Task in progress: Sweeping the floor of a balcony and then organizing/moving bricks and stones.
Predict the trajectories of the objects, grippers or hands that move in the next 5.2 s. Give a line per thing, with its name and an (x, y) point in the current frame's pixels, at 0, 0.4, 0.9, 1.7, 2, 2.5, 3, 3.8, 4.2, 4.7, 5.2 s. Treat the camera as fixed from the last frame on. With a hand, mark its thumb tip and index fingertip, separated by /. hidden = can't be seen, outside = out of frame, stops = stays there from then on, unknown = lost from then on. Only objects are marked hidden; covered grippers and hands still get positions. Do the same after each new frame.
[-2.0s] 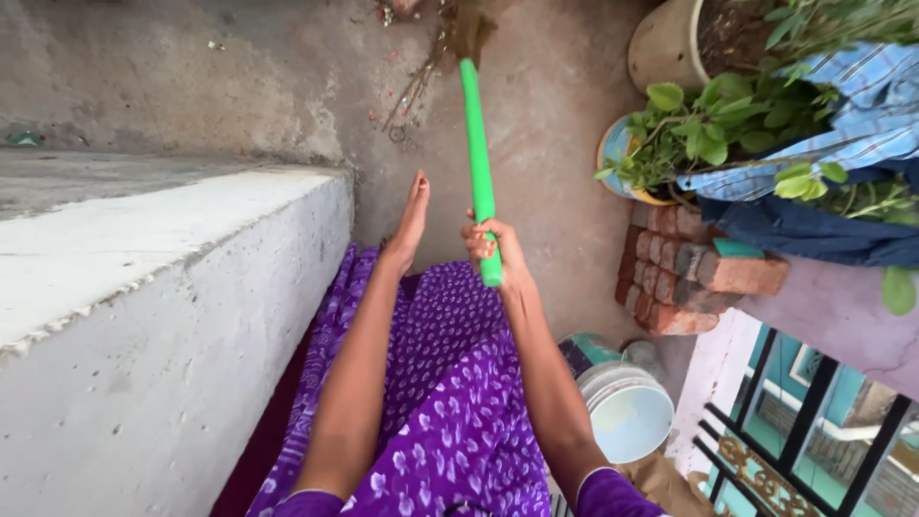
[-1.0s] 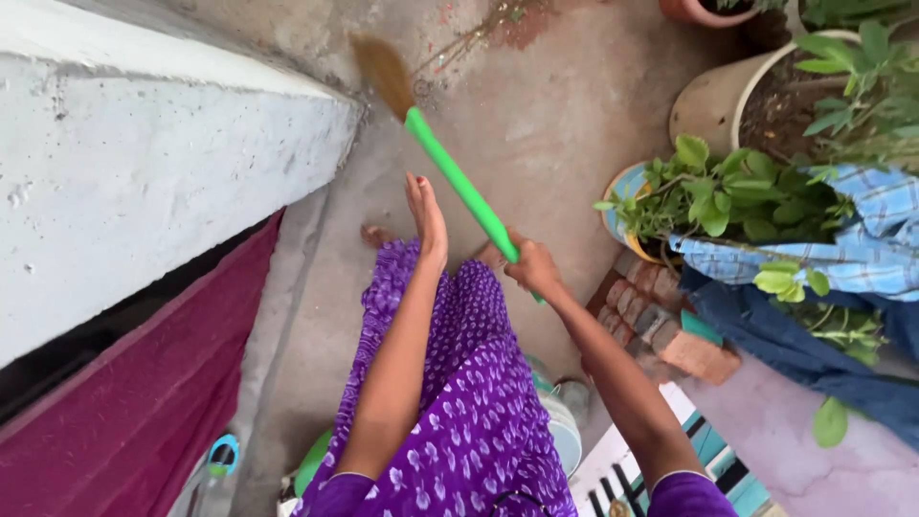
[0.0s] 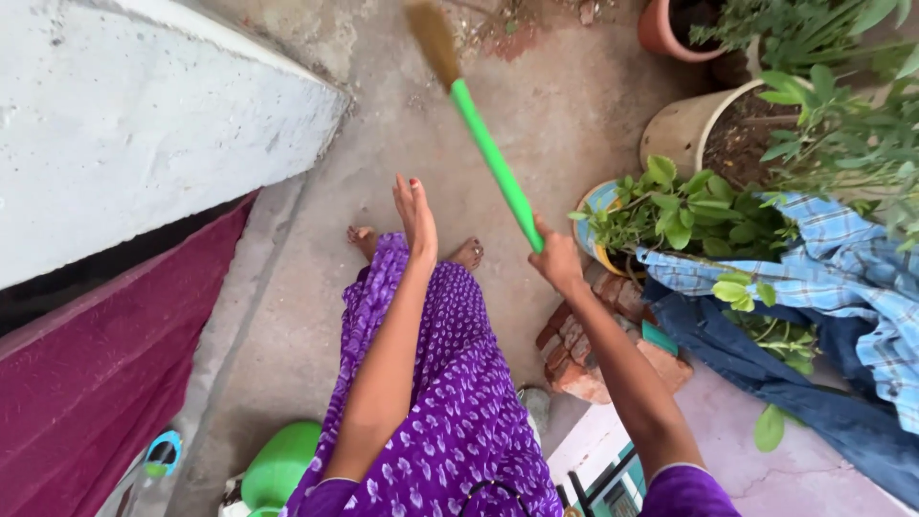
grass broom with green handle: (474, 121) (493, 141) (501, 168) (501, 122) (416, 122) (393, 117) (424, 123) (435, 116) (464, 137) (504, 137) (483, 150)
left hand: (415, 182)/(396, 175) (429, 180)/(393, 161) (455, 168)/(414, 142) (501, 213)/(475, 183) (464, 192)/(442, 183) (431, 205)/(430, 205) (453, 193)/(454, 197) (455, 202)/(443, 198) (490, 237)/(485, 235) (520, 228)/(512, 219) (526, 241)/(512, 228)
right hand: (538, 252)/(538, 209) (573, 237)/(557, 204) (593, 231)/(571, 207) (547, 257)/(552, 218) (450, 218)/(453, 201) (459, 192)/(455, 180) (459, 157)/(452, 143) (504, 173)/(497, 158) (507, 166)/(500, 152) (518, 172)/(511, 158) (522, 181)/(517, 168)

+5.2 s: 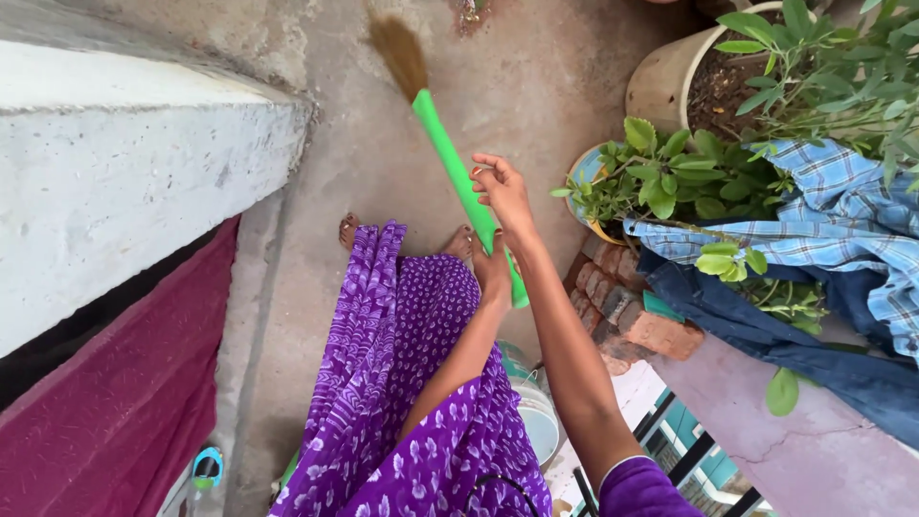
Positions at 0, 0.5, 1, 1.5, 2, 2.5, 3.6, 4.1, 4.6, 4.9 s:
grass broom with green handle: (441, 141) (509, 108) (427, 124) (454, 90) (465, 109) (455, 82) outside (401, 31) stops
left hand: (500, 229)/(485, 217) (525, 199)/(524, 188) (471, 201)/(466, 198) (474, 178)/(473, 175) (485, 187)/(486, 181) (489, 170)/(481, 159) (428, 4)/outside outside outside outside
right hand: (480, 171)/(475, 157) (503, 152)/(499, 136) (507, 166)/(501, 151) (492, 171)/(489, 153) (491, 184)/(496, 164) (471, 150)/(458, 160) (502, 27)/(504, 0) outside outside outside

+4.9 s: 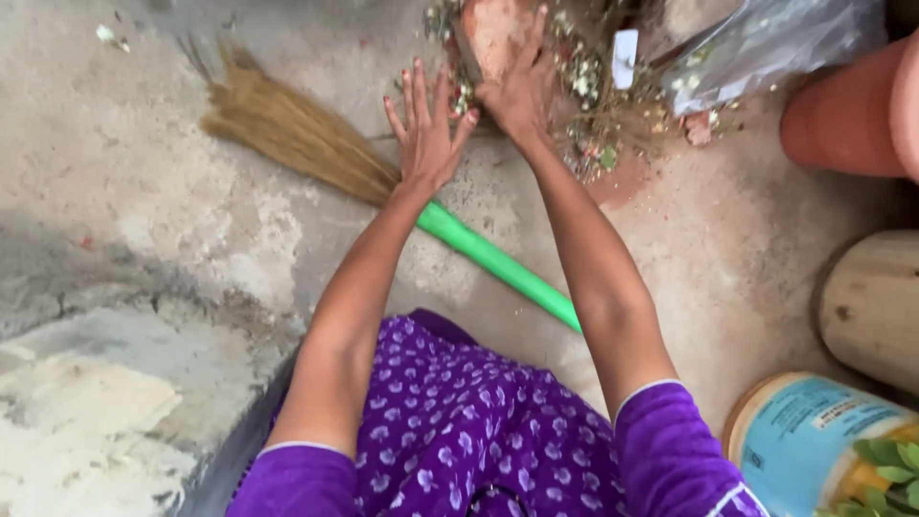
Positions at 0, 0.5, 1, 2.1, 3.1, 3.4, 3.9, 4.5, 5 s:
broken red brick with whitish end: (495, 40) (494, 98) (560, 219) (603, 246) (737, 332) outside outside outside outside
left hand: (474, 108)/(439, 62) (495, 124)/(465, 74) (532, 128)/(506, 75) (570, 192)/(575, 137) (759, 303)/(791, 212) outside outside outside outside
right hand: (483, 88)/(548, 11) (506, 114)/(567, 44) (573, 185)/(566, 157) (604, 265)/(632, 210) (688, 331)/(754, 295) (828, 474)/outside outside outside outside

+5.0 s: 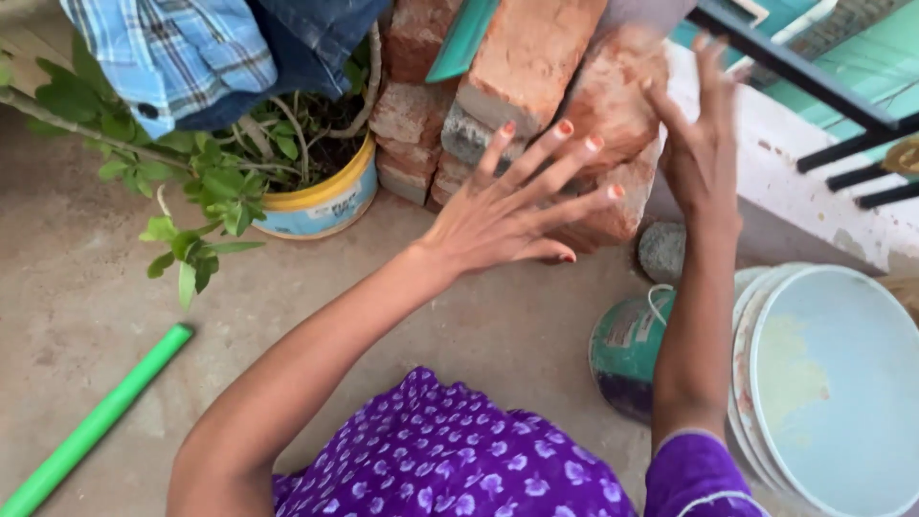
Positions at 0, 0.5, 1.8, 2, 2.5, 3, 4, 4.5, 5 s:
squarish red half brick: hidden hidden hidden hidden (641, 218) (631, 216) (738, 214) (560, 84) (509, 24)
left hand: (571, 259)/(608, 197) (582, 237)/(603, 165) (593, 311)/(620, 248) (605, 336)/(645, 283) (583, 330)/(617, 279) (594, 343)/(623, 287) (604, 272)/(599, 202) (458, 131)/(433, 57) (443, 92)/(439, 58)
right hand: (677, 116)/(652, 82) (661, 156)/(702, 98) (653, 255)/(689, 251) (638, 277)/(690, 274) (691, 355)/(730, 350) (589, 225)/(644, 221) (740, 250)/(772, 204) (623, 67)/(630, 30) outside

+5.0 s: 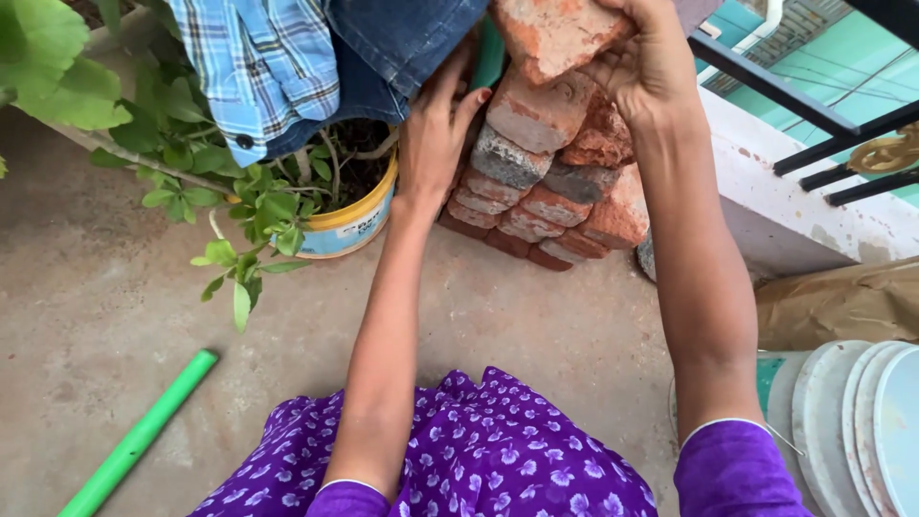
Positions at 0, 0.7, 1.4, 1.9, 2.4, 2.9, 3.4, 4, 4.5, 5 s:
squarish red half brick: (560, 32) (545, 23) (506, 30) (510, 53) (513, 68) (499, 40) (490, 41) stops
flat teal plastic piece: (488, 55) (455, 85) (430, 131) (433, 133) (452, 137) (437, 134) (464, 128) (391, 192) (460, 83) (469, 50)
left hand: (475, 98)/(472, 67) (454, 108)/(452, 94) (427, 137)/(421, 130) (431, 137)/(425, 130) (451, 145)/(446, 136) (435, 147)/(429, 134) (448, 162)/(450, 147) (356, 209)/(332, 193) (435, 186)/(425, 186) (484, 184)/(484, 170)
right hand: outside outside (521, 46)/outside unknown

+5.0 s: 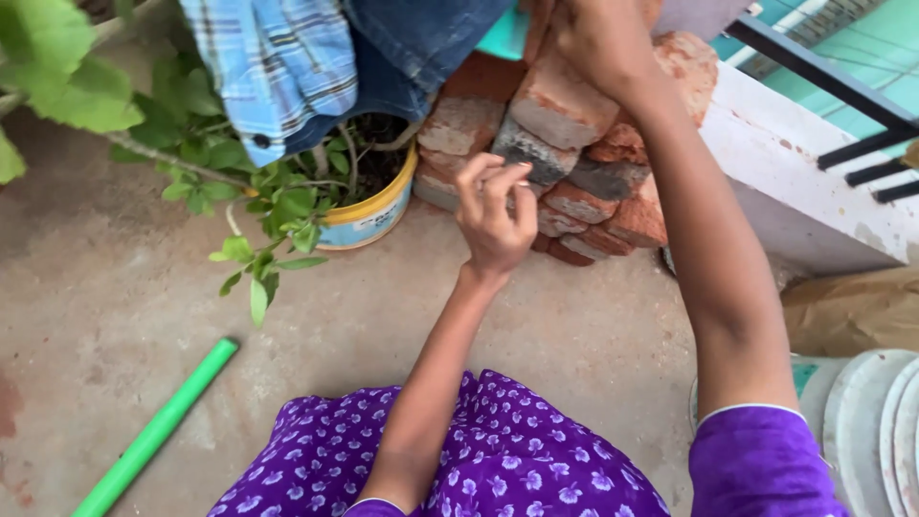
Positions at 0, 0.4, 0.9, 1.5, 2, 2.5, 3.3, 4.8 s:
rough grey stone: (684, 276) (684, 276) (684, 276) (788, 230) (813, 233) (765, 274) (755, 269) (701, 315)
left hand: (518, 181)/(520, 167) (594, 204)/(581, 175) (663, 335)/(687, 272) (634, 345)/(652, 303) (628, 334)/(649, 294) (618, 334)/(642, 297) (610, 334)/(633, 299) (597, 338)/(623, 310)
right hand: (567, 8)/(564, 7) (609, 162)/(636, 112) (717, 235)/(798, 225) (707, 221)/(757, 221) (701, 268)/(749, 271) (661, 329)/(698, 324) (655, 306)/(704, 268) (629, 347)/(673, 313)

